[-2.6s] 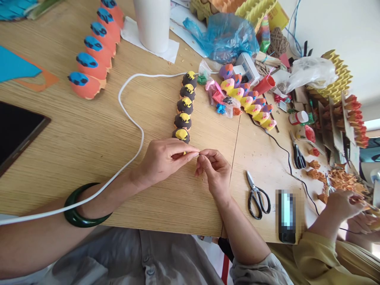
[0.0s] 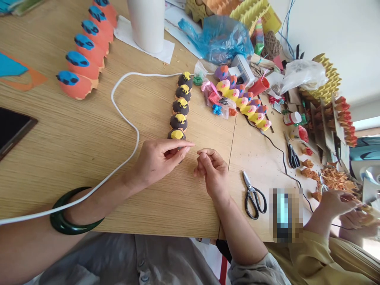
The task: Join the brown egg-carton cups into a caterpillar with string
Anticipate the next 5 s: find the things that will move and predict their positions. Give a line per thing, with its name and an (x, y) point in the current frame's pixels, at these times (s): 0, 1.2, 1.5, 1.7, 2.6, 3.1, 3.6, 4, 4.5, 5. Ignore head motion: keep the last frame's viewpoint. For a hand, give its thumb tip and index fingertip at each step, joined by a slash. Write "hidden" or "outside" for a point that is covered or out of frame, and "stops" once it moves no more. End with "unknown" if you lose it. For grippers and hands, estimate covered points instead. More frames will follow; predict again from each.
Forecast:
left hand: (188, 148)/(194, 146) (179, 133)/(182, 129) (177, 132)/(179, 126) (179, 132)/(181, 128) (188, 148)/(193, 143) (194, 158)/(198, 159) (195, 158)/(199, 157) (194, 159)/(199, 154) (193, 158)/(199, 155) (192, 156)/(196, 157)
right hand: (203, 151)/(197, 159) (198, 155)/(197, 159) (193, 158)/(193, 161) (192, 159)/(191, 162) (206, 150)/(200, 159) (203, 155)/(195, 163) stops

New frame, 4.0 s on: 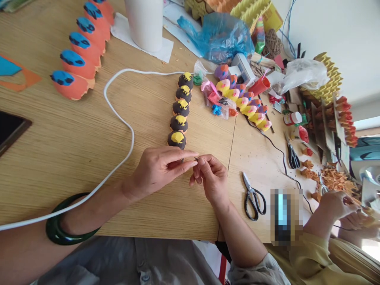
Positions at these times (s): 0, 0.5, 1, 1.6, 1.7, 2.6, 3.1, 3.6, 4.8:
left hand: (193, 161)/(198, 156) (192, 160)/(198, 157) (191, 159)/(195, 159) (192, 160)/(196, 160) (193, 161)/(197, 159) (189, 154)/(195, 151) (192, 161)/(197, 159) stops

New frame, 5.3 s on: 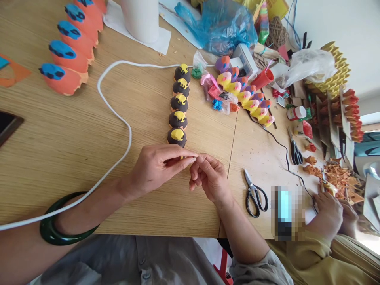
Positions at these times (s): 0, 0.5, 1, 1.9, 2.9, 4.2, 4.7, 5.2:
right hand: (198, 156)/(193, 166) (198, 156)/(192, 167) (198, 157)/(195, 163) (202, 155)/(194, 162) (204, 165)/(188, 161) (202, 162)/(195, 157) stops

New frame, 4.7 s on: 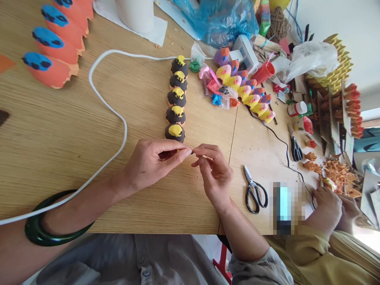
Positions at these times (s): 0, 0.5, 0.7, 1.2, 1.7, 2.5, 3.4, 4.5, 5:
tiny dark clay piece: (193, 152) (192, 152) (192, 153) (196, 152) (199, 154) (194, 156) (173, 130) stops
left hand: (189, 152)/(192, 152) (189, 152)/(191, 154) (190, 151)/(191, 154) (190, 154)/(197, 151) (189, 156)/(198, 153) (192, 156)/(193, 158) (170, 127)/(170, 130) (172, 131)/(170, 135) (173, 129)/(172, 128)
right hand: (202, 158)/(193, 153) (200, 159)/(191, 154) (200, 158)/(192, 153) (198, 156)/(192, 153) (199, 154)/(196, 160) (194, 157)/(192, 160) (202, 144)/(197, 150) stops

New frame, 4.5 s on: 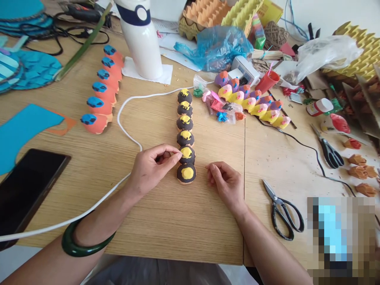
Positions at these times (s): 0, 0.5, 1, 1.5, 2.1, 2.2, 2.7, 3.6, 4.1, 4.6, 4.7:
tiny dark clay piece: (182, 154) (183, 151) (182, 156) (183, 153) (174, 150) stops
small dark clay lump: hidden hidden hidden hidden hidden hidden (182, 180) (203, 184) stops
left hand: (181, 155)/(180, 157) (182, 152)/(181, 151) (184, 156)/(187, 145) (186, 154)/(187, 144) (177, 145)/(181, 141) (171, 141)/(179, 139) (159, 145)/(204, 150) (204, 187)/(209, 192) (204, 185)/(200, 200) (202, 185)/(201, 197) (202, 186)/(199, 200)
right hand: (211, 164)/(205, 171) (210, 164)/(205, 172) (211, 165)/(205, 169) (208, 169)/(200, 169) (202, 175)/(195, 176) (204, 174)/(197, 176) (207, 184)/(201, 173) (208, 186)/(198, 179) (207, 188)/(203, 186) (204, 187)/(200, 183) (205, 187)/(200, 184)

